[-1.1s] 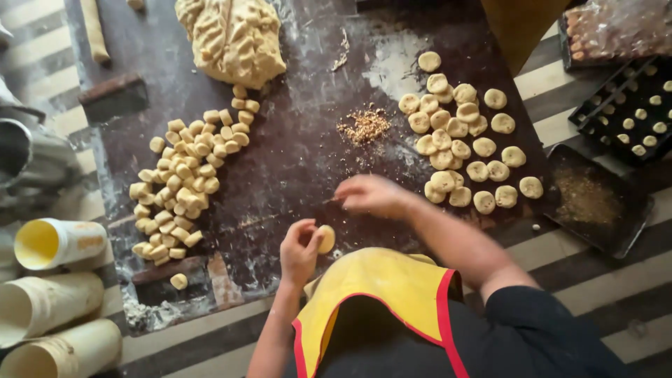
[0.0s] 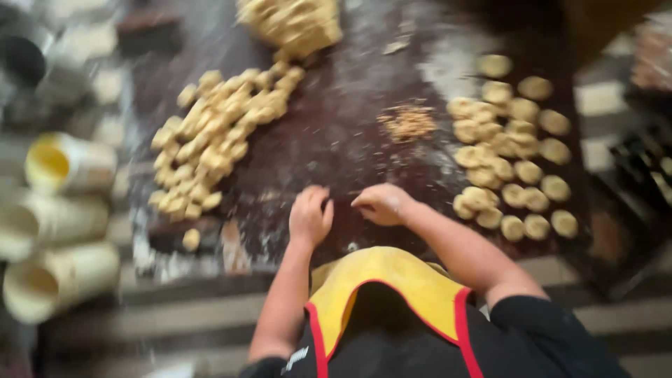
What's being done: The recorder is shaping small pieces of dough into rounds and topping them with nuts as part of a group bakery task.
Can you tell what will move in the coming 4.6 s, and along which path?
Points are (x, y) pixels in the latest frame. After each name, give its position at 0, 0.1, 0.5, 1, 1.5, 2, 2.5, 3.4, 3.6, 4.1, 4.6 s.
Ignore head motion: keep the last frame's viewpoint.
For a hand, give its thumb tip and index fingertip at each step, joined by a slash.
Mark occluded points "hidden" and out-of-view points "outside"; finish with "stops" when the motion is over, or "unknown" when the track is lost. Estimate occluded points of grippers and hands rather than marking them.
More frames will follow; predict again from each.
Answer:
small dough piece: hidden hidden hidden hidden (163, 166) (247, 186) (293, 190) (350, 134) (323, 169) (290, 212) hidden
small dough piece: hidden hidden hidden hidden (295, 171) (347, 213) (366, 203) (368, 148) (359, 148) (371, 203) hidden
left hand: (331, 202)/(326, 192) (309, 179)/(303, 169) (213, 150)/(190, 148) (195, 167)/(170, 165) (174, 162)/(142, 168) (251, 186)/(240, 182) (297, 195)/(295, 178) (351, 138)/(350, 126) (327, 170)/(323, 157) (302, 207)/(288, 188) (303, 180)/(278, 158)
right hand: (362, 212)/(357, 209) (344, 224)/(337, 218) (276, 168)/(270, 163) (238, 111)/(213, 90) (296, 176)/(291, 166) (347, 223)/(342, 207) (364, 213)/(362, 201) (363, 150)/(370, 132) (357, 153)/(362, 133) (365, 207)/(372, 184) (352, 166)/(374, 144)

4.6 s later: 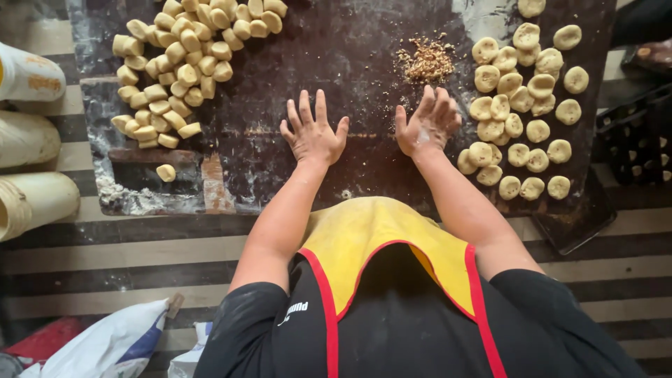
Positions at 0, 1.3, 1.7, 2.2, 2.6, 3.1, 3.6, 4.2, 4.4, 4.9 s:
small dough piece: hidden (386, 141) (593, 96) (489, 163) hidden hidden hidden hidden hidden hidden
small dough piece: (166, 172) (166, 172) (166, 172) (166, 172) (166, 172) (166, 172) (209, 174) (290, 186) (351, 183) (420, 124)
small dough piece: (189, 130) (189, 130) (189, 130) (189, 130) (189, 130) (189, 130) (271, 145) (371, 163) (437, 170) (482, 128)
left hand: (346, 120)/(319, 91) (382, 137)/(382, 127) (586, 101)/(596, 70) (483, 195)/(477, 184) (379, 208)/(369, 171) (341, 151)/(347, 138) (212, 178)/(206, 169) (296, 193)/(288, 174) (356, 191)/(352, 173) (426, 122)/(420, 111)
right hand: (400, 108)/(431, 84) (642, 150)/(643, 143) (492, 211)/(487, 206) (468, 213)/(467, 209) (445, 199)/(444, 197) (373, 168)/(371, 162) (223, 159)/(209, 143) (367, 172)/(372, 169) (430, 173)/(439, 163) (480, 128)/(488, 119)

